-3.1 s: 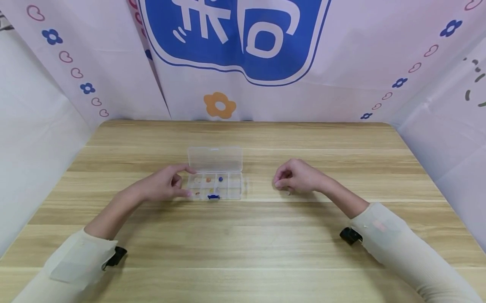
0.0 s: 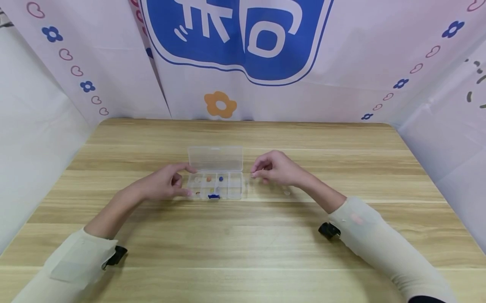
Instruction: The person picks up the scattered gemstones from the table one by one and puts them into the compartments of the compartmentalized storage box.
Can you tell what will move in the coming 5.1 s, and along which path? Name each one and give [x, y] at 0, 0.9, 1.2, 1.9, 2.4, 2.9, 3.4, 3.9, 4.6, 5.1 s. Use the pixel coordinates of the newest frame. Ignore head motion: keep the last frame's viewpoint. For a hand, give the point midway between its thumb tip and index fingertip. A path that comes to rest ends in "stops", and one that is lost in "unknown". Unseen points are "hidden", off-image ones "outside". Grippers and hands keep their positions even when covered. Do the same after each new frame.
pale pink gemstone: [252, 176] [244, 174] [240, 174] [236, 176] [236, 180] stops
right hand: [246, 176] [237, 174] [236, 175] [232, 175] [244, 175] [258, 180] [274, 187] [279, 191] stops

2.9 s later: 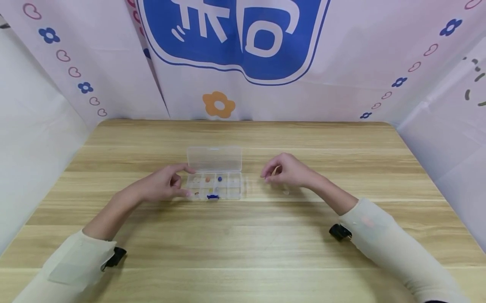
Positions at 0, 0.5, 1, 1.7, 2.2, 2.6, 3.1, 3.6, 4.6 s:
small clear gemstone: [286, 193] [286, 193] [285, 194] [285, 193] [281, 191] [275, 187] [267, 183] [259, 183] [244, 183]
right hand: [257, 180] [273, 186] [278, 191] [279, 192] [276, 190] [271, 187] [262, 183] [255, 183] [238, 181]

